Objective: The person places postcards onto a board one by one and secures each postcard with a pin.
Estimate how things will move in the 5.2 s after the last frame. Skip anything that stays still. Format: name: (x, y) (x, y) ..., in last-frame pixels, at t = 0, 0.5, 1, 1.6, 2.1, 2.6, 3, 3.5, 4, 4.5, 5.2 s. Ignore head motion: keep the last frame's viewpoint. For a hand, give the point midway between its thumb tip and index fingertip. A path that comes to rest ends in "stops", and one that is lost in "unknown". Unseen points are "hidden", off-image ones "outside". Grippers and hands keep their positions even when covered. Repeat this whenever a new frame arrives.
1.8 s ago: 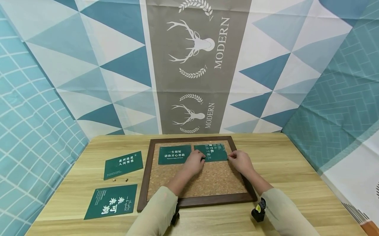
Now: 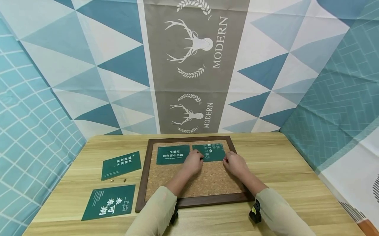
right hand: (223, 163) (222, 163) (223, 160) (223, 160) (223, 160) (223, 161) (222, 161) (222, 160) (222, 161) (222, 160) (230, 153)

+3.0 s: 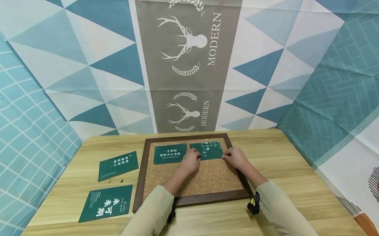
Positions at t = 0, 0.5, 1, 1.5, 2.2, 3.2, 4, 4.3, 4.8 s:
left hand: (197, 158) (197, 158) (197, 158) (198, 158) (198, 156) (178, 148) (162, 148) (153, 149) (141, 151)
right hand: (220, 159) (219, 158) (219, 159) (219, 158) (227, 151) stops

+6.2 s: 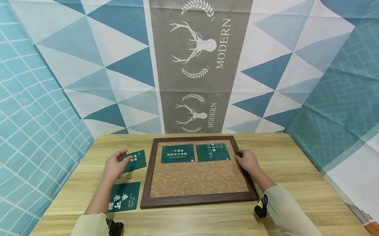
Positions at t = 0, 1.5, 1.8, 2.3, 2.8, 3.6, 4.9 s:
left hand: (123, 153) (106, 162) (107, 163) (108, 164) (106, 164) (106, 166) (102, 158)

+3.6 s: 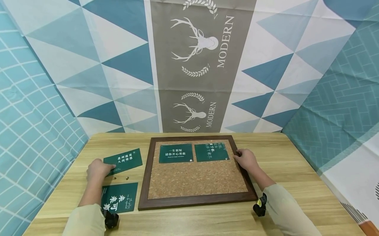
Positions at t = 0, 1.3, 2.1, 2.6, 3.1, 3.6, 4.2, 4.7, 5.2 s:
green postcard with two lines of white Chinese text (星河滚烫 人间理想): (123, 162) (123, 158) (124, 153) (129, 151) (134, 152) (140, 156) (147, 159) (151, 161) (155, 163)
left hand: (102, 167) (98, 159) (100, 152) (103, 150) (109, 150) (115, 152) (123, 155) (127, 156) (131, 157)

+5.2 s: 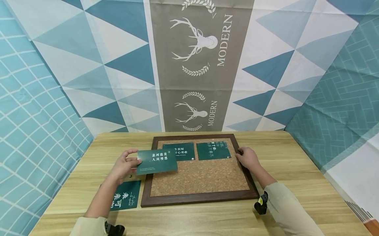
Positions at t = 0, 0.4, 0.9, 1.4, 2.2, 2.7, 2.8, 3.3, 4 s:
green postcard with two lines of white Chinese text (星河滚烫 人间理想): (157, 161) (161, 163) (166, 165) (169, 167) (176, 169) (179, 170) (179, 170) (179, 171) (179, 174)
left hand: (134, 156) (138, 157) (143, 159) (147, 161) (155, 163) (158, 164) (158, 164) (158, 165) (159, 168)

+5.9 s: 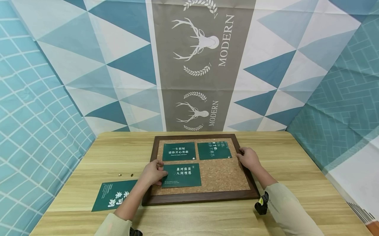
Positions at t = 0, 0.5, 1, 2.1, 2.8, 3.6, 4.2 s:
left hand: (161, 170) (161, 169) (155, 166) (131, 164) (119, 165) (113, 169) (114, 172)

